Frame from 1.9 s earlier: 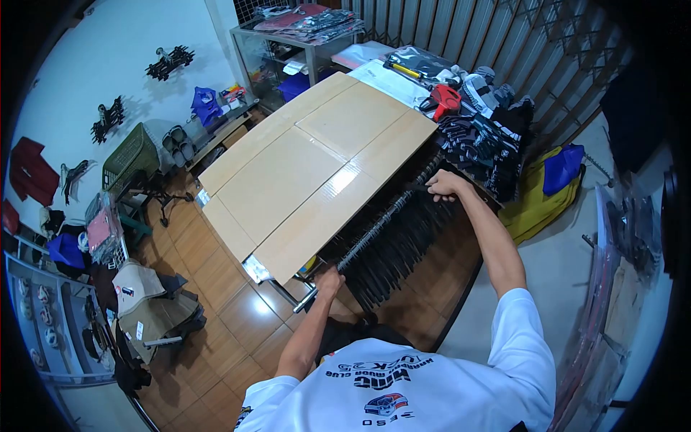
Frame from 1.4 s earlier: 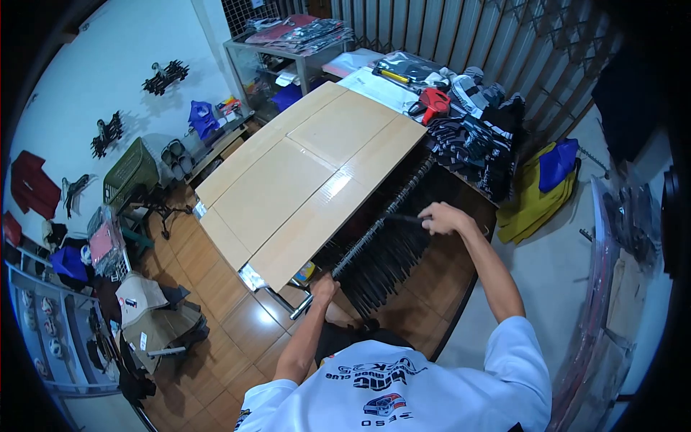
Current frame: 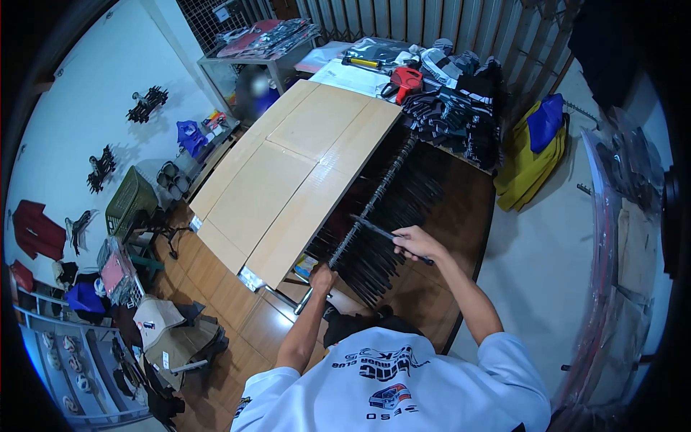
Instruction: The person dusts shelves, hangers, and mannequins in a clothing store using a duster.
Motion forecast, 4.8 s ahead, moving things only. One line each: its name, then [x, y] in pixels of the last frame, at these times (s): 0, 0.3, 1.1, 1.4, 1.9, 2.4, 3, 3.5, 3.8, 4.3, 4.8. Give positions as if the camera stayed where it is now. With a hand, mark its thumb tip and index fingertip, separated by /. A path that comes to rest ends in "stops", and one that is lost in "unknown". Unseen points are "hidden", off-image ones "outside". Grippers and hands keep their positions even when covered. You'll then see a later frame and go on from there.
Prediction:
red and black feather duster: [362, 221] [352, 233] [421, 159] [421, 221] [401, 237] [433, 271] [340, 410] hidden hidden hidden hidden
left hand: [336, 274]/[326, 266] [335, 272]/[327, 268] [334, 272]/[326, 265] [336, 273]/[326, 265] [333, 272]/[325, 266] [338, 269]/[328, 260] [333, 361]/[343, 350] outside outside outside unknown
right hand: [395, 240]/[389, 236] [361, 240]/[361, 233] [434, 206]/[436, 197] [457, 248]/[452, 242] [448, 260]/[440, 253] [422, 331]/[429, 319] [319, 415]/[315, 416] outside unknown

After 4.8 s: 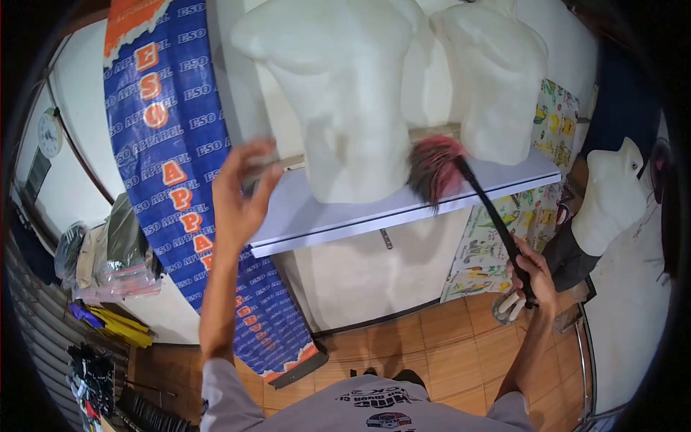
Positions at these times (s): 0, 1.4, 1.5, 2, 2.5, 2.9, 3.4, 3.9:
red and black feather duster: [466, 176] [440, 171] [440, 164] [384, 182] [410, 205] [438, 244] [342, 345] [373, 399]
white mannequin torso: [343, 92] [307, 77] [292, 80] [168, 422] outside outside outside outside
left hand: [278, 168]/[269, 148] outside unknown
right hand: [519, 258]/[514, 237] [491, 208]/[475, 194] [488, 204]/[472, 193] [403, 219]/[388, 207] [421, 245]/[412, 233] [467, 278]/[450, 262] [456, 357]/[429, 331] [467, 365]/[455, 365]

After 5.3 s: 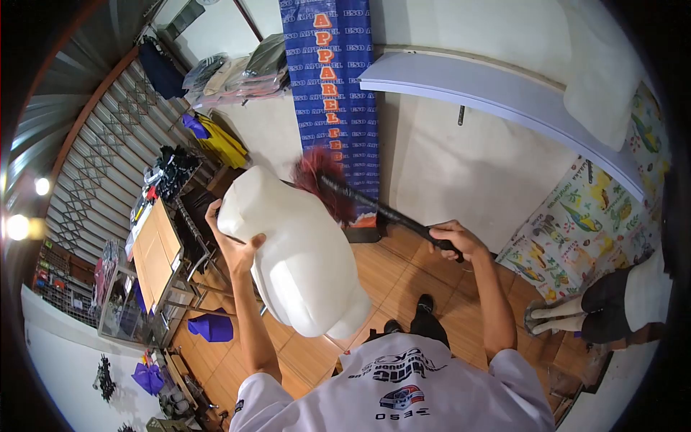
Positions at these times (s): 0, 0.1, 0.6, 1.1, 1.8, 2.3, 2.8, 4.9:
red and black feather duster: [351, 194] [341, 177] [337, 175] outside [487, 93] [465, 61] [421, 67] [583, 69]
white mannequin torso: [297, 254] [298, 256] [323, 237] [325, 223] [320, 227] [317, 206] [313, 108] [435, 7]
left hand: [267, 232]/[222, 201] [276, 233]/[227, 201] [295, 215]/[247, 193] [302, 200]/[254, 178] [298, 207]/[250, 185] [295, 178]/[239, 157] [285, 25]/[224, 15] outside
right hand: [433, 229]/[429, 241] [443, 224]/[440, 236] [474, 221]/[470, 200] [510, 188]/[513, 164] [546, 143]/[545, 143] [488, 95]/[488, 89] [475, 83]/[470, 81] [621, 159]/[621, 154]

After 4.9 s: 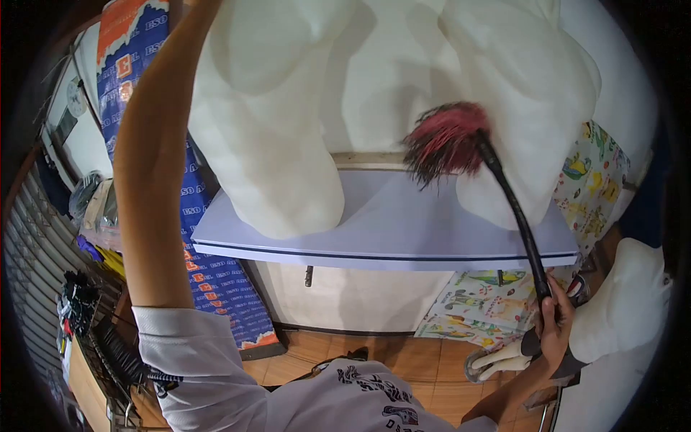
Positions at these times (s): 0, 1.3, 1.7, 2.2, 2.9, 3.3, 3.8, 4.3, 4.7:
red and black feather duster: [488, 157] [108, 27] [110, 291] hidden hidden hidden hidden [627, 167] [565, 283]
left hand: outside [240, 408]/[235, 403] outside outside/[271, 430] outside/[316, 430] [326, 429]/[323, 426] outside [325, 431]/[323, 430] [328, 420]/[323, 417]
right hand: [547, 298]/[548, 277] [136, 146]/[178, 68] [220, 395]/[216, 354] unknown

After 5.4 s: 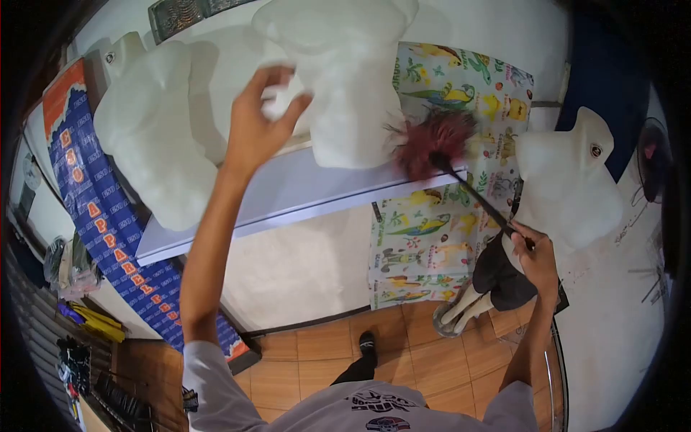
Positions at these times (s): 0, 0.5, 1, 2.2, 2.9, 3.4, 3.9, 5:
red and black feather duster: [448, 170] [471, 146] [451, 143] [406, 130] [352, 127] [355, 210] [249, 270] [316, 346]
white mannequin torso: [345, 73] [350, 73] [345, 74] [137, 264] [160, 386] [178, 404] [193, 387] [189, 335]
left hand: [305, 97]/[288, 75] outside outside [66, 114]/[45, 103] [91, 383]/[48, 361] [134, 410]/[85, 390] [143, 400]/[98, 383] [127, 331]/[68, 286]
right hand: [517, 236]/[517, 226] [507, 216]/[509, 206] [502, 205]/[501, 202] [451, 180]/[443, 165] [367, 178]/[373, 167] [418, 249]/[417, 231] [407, 341]/[395, 325] [412, 374]/[406, 372]

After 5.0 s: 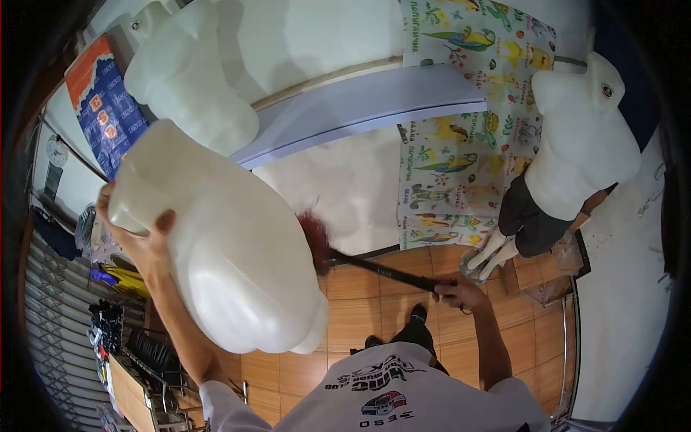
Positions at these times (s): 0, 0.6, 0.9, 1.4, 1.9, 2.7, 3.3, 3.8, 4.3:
red and black feather duster: [343, 257] [483, 72] [470, 74] [459, 77] [477, 56] hidden [648, 138] [600, 167] [574, 233]
white mannequin torso: [221, 243] [242, 75] [282, 26] [335, 6] [354, 11] [356, 15] [350, 14] stops
right hand: [435, 290]/[429, 290] [496, 112]/[500, 100] [490, 106]/[492, 98] [510, 117]/[510, 112] [508, 105]/[512, 99] [642, 229]/[656, 231] [644, 258]/[660, 245] [595, 297]/[613, 282] [564, 321]/[566, 321]

